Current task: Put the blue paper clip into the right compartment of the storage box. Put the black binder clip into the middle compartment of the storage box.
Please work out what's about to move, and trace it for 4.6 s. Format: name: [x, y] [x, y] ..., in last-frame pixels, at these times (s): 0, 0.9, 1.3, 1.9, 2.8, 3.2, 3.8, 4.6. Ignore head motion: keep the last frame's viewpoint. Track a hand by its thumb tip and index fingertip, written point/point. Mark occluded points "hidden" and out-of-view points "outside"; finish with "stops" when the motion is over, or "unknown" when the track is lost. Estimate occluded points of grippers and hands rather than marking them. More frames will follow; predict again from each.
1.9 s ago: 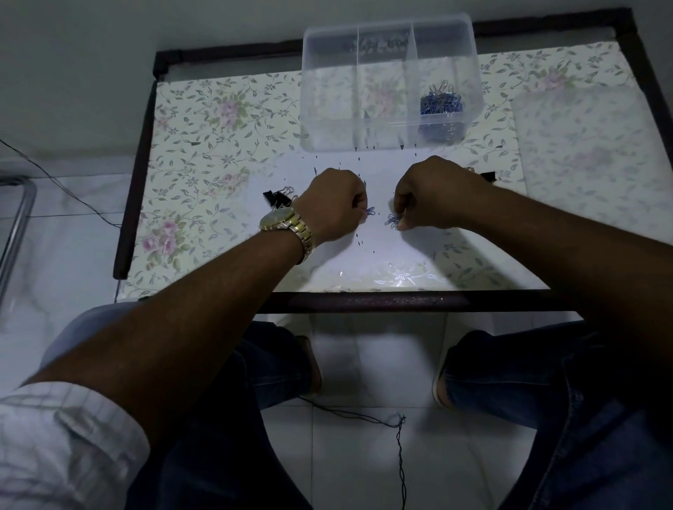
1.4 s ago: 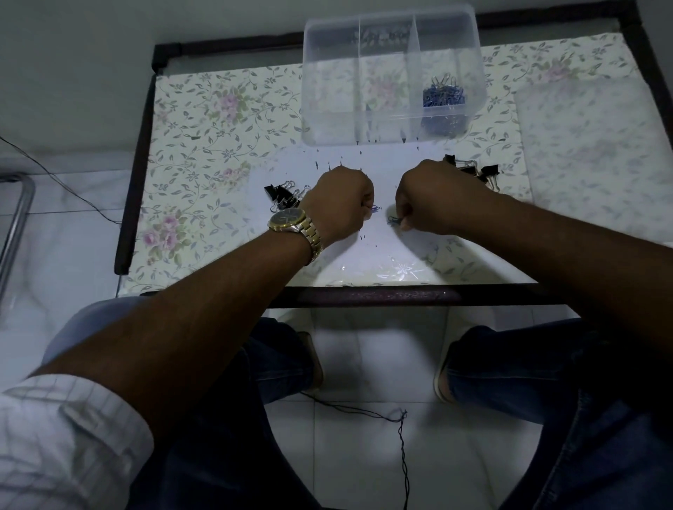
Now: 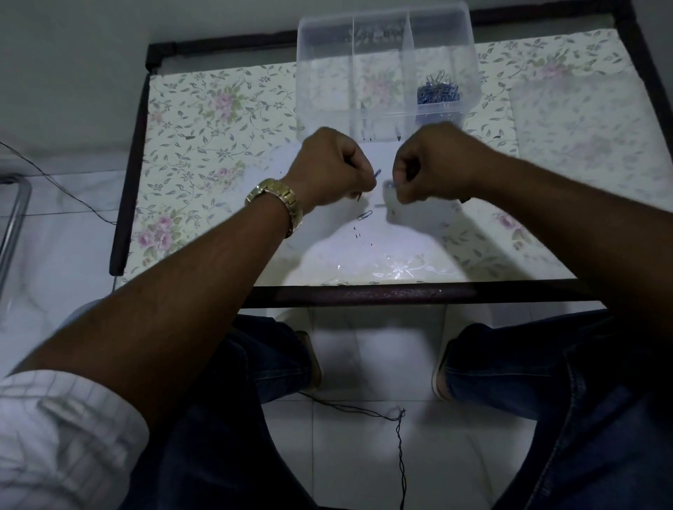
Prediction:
blue paper clip: [365, 216] [365, 216] [365, 216] [392, 167] [440, 81] hidden hidden hidden
bunch of black binder clips: [468, 171] [468, 171] [468, 171] [468, 171] [468, 171] [468, 171] [389, 192] [383, 193]
left hand: [367, 186]/[363, 182] [429, 77]/[435, 72] [377, 138]/[385, 138] [352, 211]/[348, 210] [374, 139]/[375, 148] [386, 157]/[387, 163] [368, 182]/[352, 162] [363, 209]/[349, 166]
right hand: [404, 200]/[403, 191] [458, 62]/[456, 63] [401, 155]/[395, 154] [378, 213]/[378, 219] [444, 77]/[443, 81] [448, 141]/[455, 135] [383, 217]/[381, 187] [399, 204]/[389, 159]

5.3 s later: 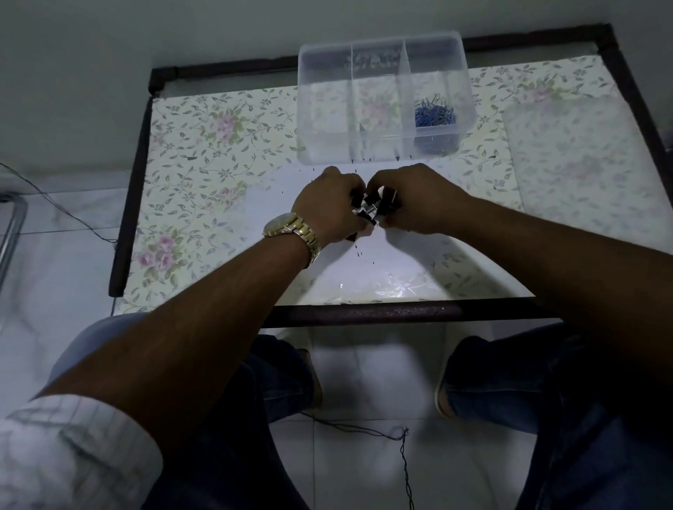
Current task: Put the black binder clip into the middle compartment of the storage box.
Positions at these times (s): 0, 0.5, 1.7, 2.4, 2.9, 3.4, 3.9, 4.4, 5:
bunch of black binder clips: [386, 200] [397, 165] [418, 180] [417, 177] hidden hidden hidden hidden hidden
black binder clip: hidden hidden hidden hidden [356, 198] [361, 197] [362, 194] [377, 175] [358, 182]
left hand: [371, 230]/[360, 196] [374, 177]/[377, 167] [386, 196]/[371, 187] [403, 160]/[398, 161] [346, 205]/[345, 184] [367, 205]/[368, 194] [360, 204]/[367, 193] [357, 172]/[357, 171] [360, 163]/[363, 174]
right hand: [387, 225]/[374, 197] [393, 184]/[387, 164] [395, 155]/[397, 175] [413, 139]/[393, 164] [378, 178]/[391, 194] [382, 208]/[388, 200] [391, 200]/[398, 195] [394, 194]/[396, 189] [380, 199]/[382, 178]

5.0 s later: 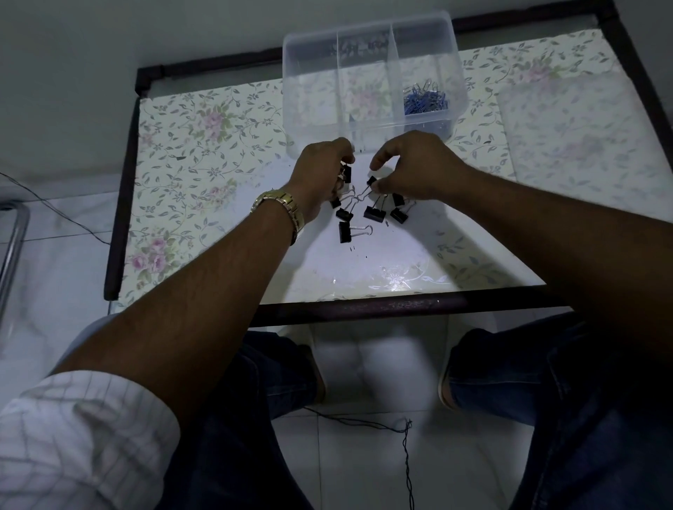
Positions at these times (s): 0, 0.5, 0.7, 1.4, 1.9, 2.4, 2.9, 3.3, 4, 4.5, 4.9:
bunch of black binder clips: hidden hidden hidden hidden hidden hidden hidden [408, 136] [386, 121] [371, 110] [371, 110]
black binder clip: [375, 183] [374, 184] [374, 184] [374, 184] [374, 184] [374, 184] [375, 180] [360, 136] [359, 86] hidden hidden
black binder clip: [346, 174] [339, 163] [345, 166] [336, 153] [324, 157] hidden hidden hidden [357, 97] hidden hidden
black binder clip: [372, 181] [372, 159] [371, 153] [372, 136] [372, 138] hidden hidden hidden hidden hidden hidden
left hand: [347, 154]/[351, 165] [336, 148]/[355, 151] [339, 152]/[360, 145] [347, 123]/[358, 133] [323, 148]/[333, 136] [352, 139]/[357, 166] [379, 184]/[376, 172] [353, 121]/[356, 140] [351, 75]/[348, 69] [342, 96]/[351, 106] [376, 231]/[364, 193]
right hand: [369, 190]/[372, 168] [358, 172]/[373, 165] [362, 163]/[372, 161] [365, 145]/[370, 138] [363, 147]/[372, 138] [364, 167]/[375, 147] [390, 179]/[408, 179] [387, 107]/[390, 122] [379, 55]/[374, 65] [378, 120]/[380, 129] [404, 233]/[386, 191]

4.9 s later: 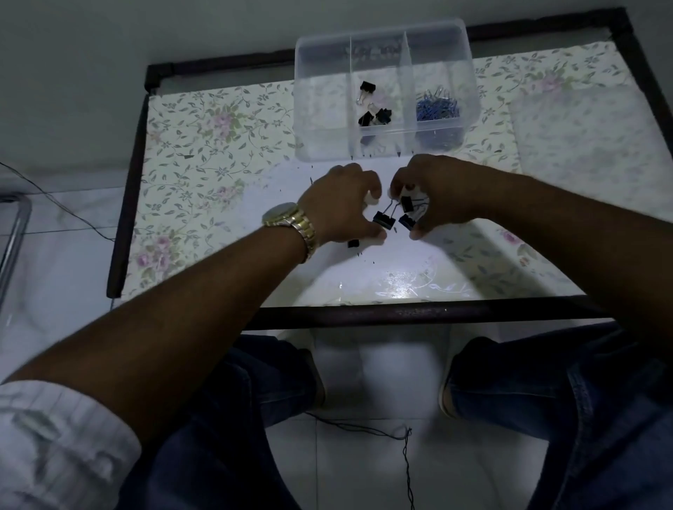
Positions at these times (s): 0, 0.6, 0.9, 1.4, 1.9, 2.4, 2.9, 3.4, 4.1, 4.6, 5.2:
black binder clip: [384, 221] [380, 198] [356, 172] hidden hidden hidden hidden hidden hidden hidden hidden
black binder clip: [407, 222] [409, 189] [410, 184] [424, 176] [427, 170] [428, 175] [418, 167] [416, 187] [411, 179] [402, 192] [401, 191]
black binder clip: [407, 204] [402, 191] [398, 184] [394, 197] [398, 209] [402, 222] [407, 161] hidden hidden hidden hidden
left hand: [386, 237]/[374, 198] [386, 212]/[385, 198] [358, 157]/[362, 157] [381, 165]/[367, 176] [397, 171]/[384, 182] [403, 230]/[391, 210] [422, 174]/[413, 152] [398, 162]/[394, 118] [365, 223]/[352, 195] [343, 204]/[346, 203] [371, 240]/[343, 214]
right hand: [413, 240]/[397, 197] [400, 201]/[405, 192] [402, 191]/[397, 184] [421, 166]/[407, 168] [419, 148]/[428, 160] [426, 152]/[413, 159] [414, 150]/[403, 153] [402, 121]/[386, 157] [390, 149]/[391, 169] [376, 162]/[389, 177] [382, 158]/[382, 185]

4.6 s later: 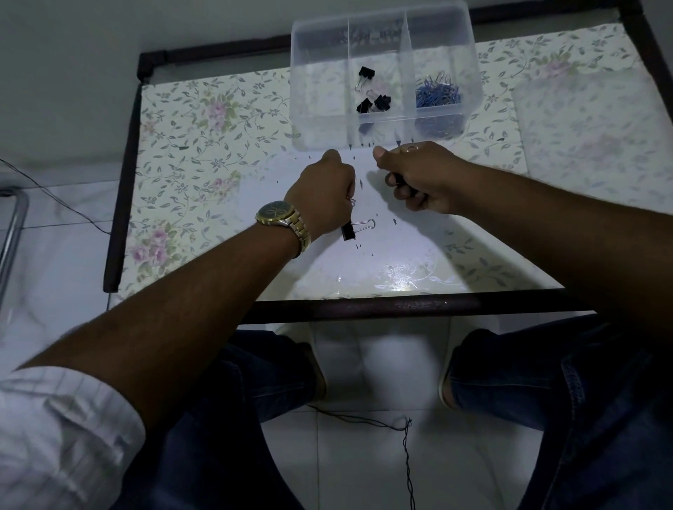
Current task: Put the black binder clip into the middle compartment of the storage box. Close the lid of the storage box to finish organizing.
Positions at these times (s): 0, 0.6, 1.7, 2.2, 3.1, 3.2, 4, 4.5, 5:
clear plastic storage box: [385, 77] [385, 77] [385, 77] [385, 77] [390, 137] stops
translucent plastic lid: [596, 146] [596, 146] [596, 146] [596, 146] [596, 146] [596, 146] [630, 145] outside [340, 2]
black binder clip: [401, 183] [400, 182] [394, 86] hidden hidden hidden hidden hidden hidden
left hand: [340, 196]/[344, 194] [369, 232]/[340, 206] [367, 56]/[365, 55] [346, 46]/[354, 60] [336, 187]/[337, 186] [347, 187]/[339, 180] [368, 160]/[361, 169] [314, 100]/[253, 21] [184, 12]/[200, 23]
right hand: [374, 151]/[388, 168] [380, 148]/[381, 176] [392, 35]/[376, 58] [407, 40]/[405, 60] [425, 185]/[437, 181] [439, 156]/[453, 160] [530, 161]/[565, 156] [457, 103]/[461, 86] [493, 5]/outside

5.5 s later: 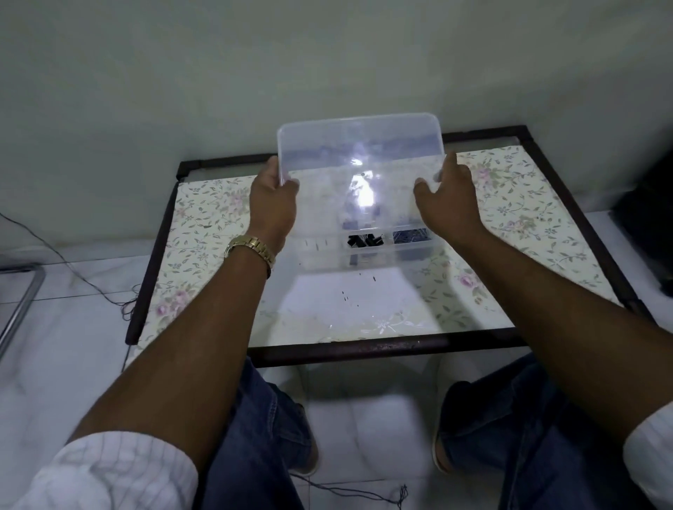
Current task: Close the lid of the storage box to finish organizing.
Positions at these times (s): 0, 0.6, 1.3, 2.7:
translucent plastic lid: [363, 177] [364, 208] stops
left hand: [298, 184]/[298, 166] [334, 217]/[295, 196] [354, 221]/[305, 188] [364, 211]/[321, 169]
right hand: [415, 183]/[447, 163] [377, 217]/[415, 186] [372, 220]/[416, 182] [366, 196]/[397, 160]

